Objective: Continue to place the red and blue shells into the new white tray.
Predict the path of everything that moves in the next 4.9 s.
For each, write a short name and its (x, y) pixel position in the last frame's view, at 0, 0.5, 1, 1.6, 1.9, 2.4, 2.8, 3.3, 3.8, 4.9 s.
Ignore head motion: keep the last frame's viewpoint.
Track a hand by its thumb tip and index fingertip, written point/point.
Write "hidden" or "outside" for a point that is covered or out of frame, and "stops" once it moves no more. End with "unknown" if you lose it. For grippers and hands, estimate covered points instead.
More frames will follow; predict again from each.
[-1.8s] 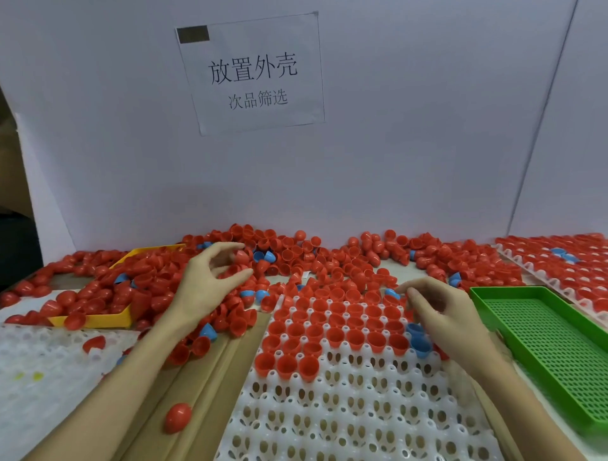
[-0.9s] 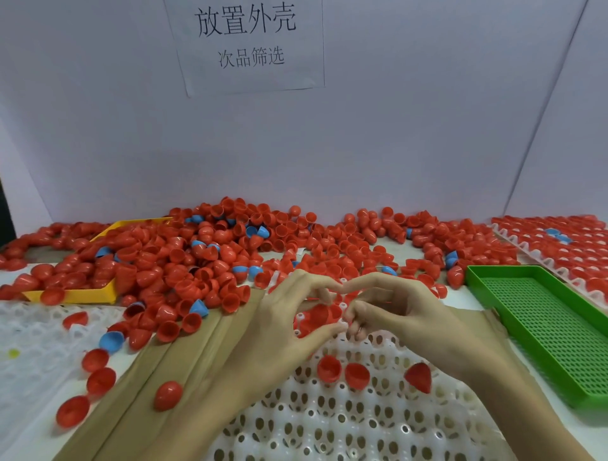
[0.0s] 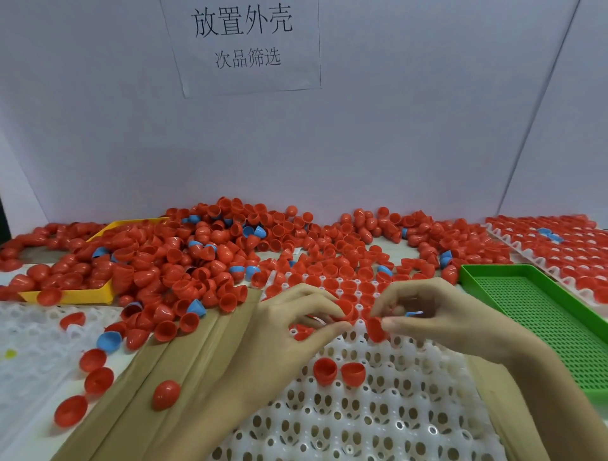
red shell: (325, 371) (325, 371) (323, 374) (329, 332) (328, 318) hidden hidden hidden hidden hidden
red shell: (352, 374) (352, 374) (352, 374) (354, 329) (356, 317) hidden hidden hidden hidden hidden
left hand: (346, 322)/(346, 315) (303, 293)/(300, 285) (329, 355)/(329, 341) (328, 331)/(337, 304) (337, 333)/(335, 300) (332, 339)/(330, 330) (294, 305)/(294, 297) (239, 277)/(245, 270) (305, 241)/(314, 222) (335, 312)/(338, 302)
right hand: (380, 322)/(372, 315) (368, 288)/(354, 291) (373, 291)/(360, 296) (358, 330)/(342, 320) (367, 316)/(347, 315) (376, 291)/(360, 293) (384, 287)/(369, 289) (388, 284)/(372, 287) (392, 282)/(376, 284) (358, 302)/(348, 284)

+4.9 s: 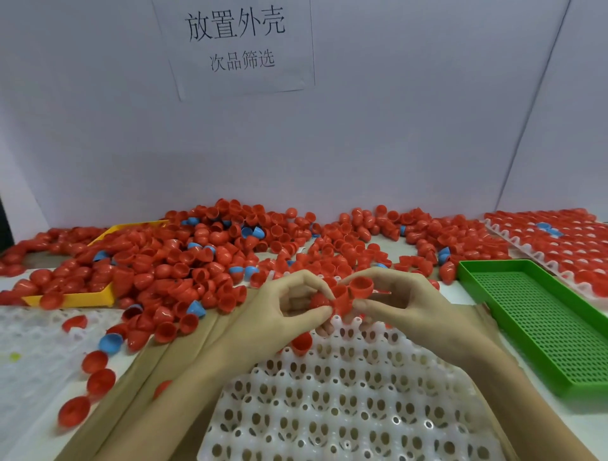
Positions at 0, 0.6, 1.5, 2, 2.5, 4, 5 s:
red shell: (361, 287) (362, 293) hidden hidden hidden (352, 290) (369, 338)
red shell: (341, 299) (344, 307) hidden hidden hidden (341, 320) hidden
left hand: (330, 311)/(332, 301) (302, 281)/(309, 263) (336, 338)/(329, 327) unknown
right hand: (353, 300)/(342, 283) (358, 305)/(340, 292) (391, 277)/(373, 278) (444, 266)/(441, 265) (435, 269)/(426, 283) (350, 310)/(331, 302) (403, 268)/(387, 273)

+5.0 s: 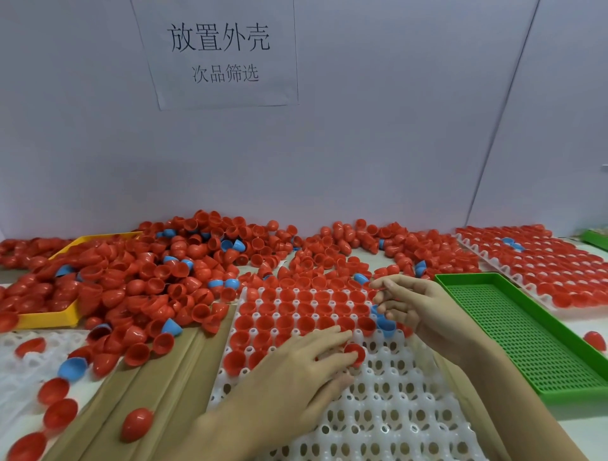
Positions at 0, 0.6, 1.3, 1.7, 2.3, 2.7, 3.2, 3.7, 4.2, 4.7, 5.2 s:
red shell: (354, 355) (333, 361) stops
red shell: hidden hidden hidden hidden (334, 295) (332, 306) (338, 337) (354, 361) stops
left hand: (352, 372)/(364, 344) (343, 375)/(342, 358) (335, 375)/(338, 349) (338, 377)/(341, 336) (326, 326)/(327, 286) (326, 333)/(319, 298) (325, 343)/(331, 295) (318, 345)/(323, 336) (308, 319)/(315, 318) (323, 245)/(322, 244) (303, 252)/(294, 250)
right hand: (385, 283)/(369, 287) (387, 281)/(371, 284) (365, 258)/(346, 253) (360, 261)/(355, 251) (342, 294)/(327, 283) (341, 304)/(325, 290) (337, 334)/(332, 326) (349, 344)/(345, 339) (365, 300)/(360, 305) (376, 295)/(369, 300) (376, 296)/(370, 301)

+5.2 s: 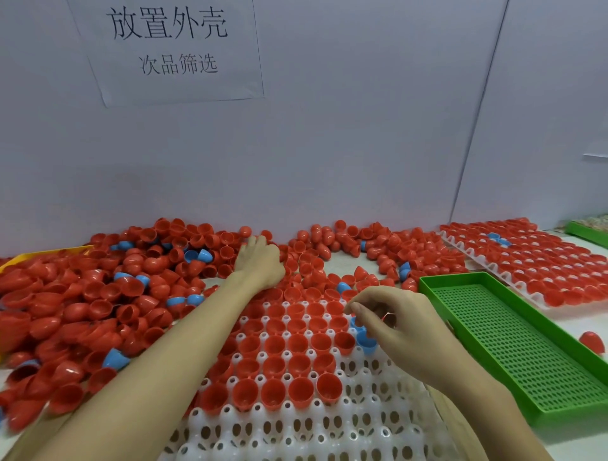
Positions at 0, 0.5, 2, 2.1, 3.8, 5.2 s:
red shell: hidden hidden (346, 345) (343, 350) (354, 388) (355, 389)
left hand: (277, 260)/(268, 257) (286, 269)/(283, 278) (283, 414)/(283, 332) (285, 415)/(289, 337) (274, 401)/(299, 360) (282, 416)/(305, 371)
right hand: (353, 308)/(346, 315) (352, 309)/(345, 316) (352, 323)/(336, 323) (347, 332)/(331, 328) (344, 369)/(347, 372) (360, 249)/(367, 238)

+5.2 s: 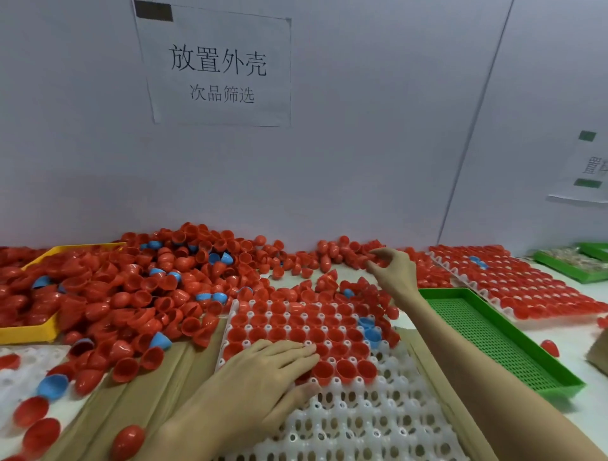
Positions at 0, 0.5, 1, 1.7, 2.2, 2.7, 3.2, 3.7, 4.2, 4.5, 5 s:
red shell: hidden hidden (380, 302) (388, 368) stops
red shell: hidden hidden hidden hidden hidden hidden hidden hidden (372, 280) (370, 290) (322, 351)
right hand: (365, 261)/(371, 253) (366, 291)/(366, 292) (383, 293)/(366, 289) (375, 341)/(371, 334) (282, 301)/(281, 292) (305, 299)/(293, 291) (322, 256)/(326, 255) (380, 272)/(370, 268) (367, 284)/(372, 268) (367, 297)/(361, 279) (331, 347)/(322, 336)

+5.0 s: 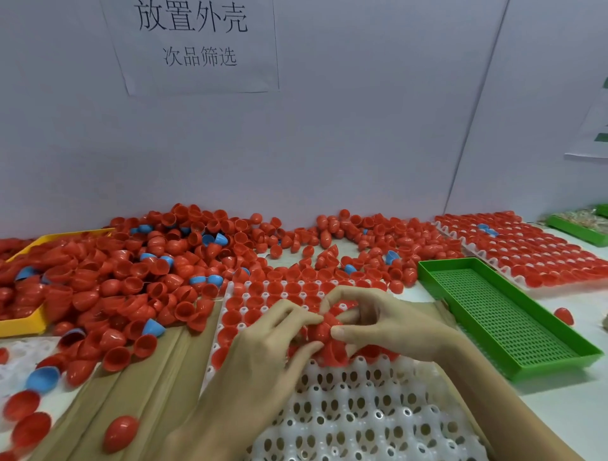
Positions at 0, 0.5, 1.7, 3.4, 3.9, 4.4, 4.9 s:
red shell: (320, 332) (292, 317) (276, 301) hidden hidden hidden hidden
red shell: hidden hidden hidden hidden (340, 261) (320, 283) (233, 285)
left hand: (321, 346)/(327, 322) (296, 330)/(301, 306) (280, 311)/(268, 277) unknown
right hand: (330, 328)/(321, 316) (336, 246)/(345, 236) (339, 241)/(338, 219) (357, 246)/(354, 247) (348, 246)/(335, 252) (321, 275)/(313, 272) (351, 260)/(335, 257)

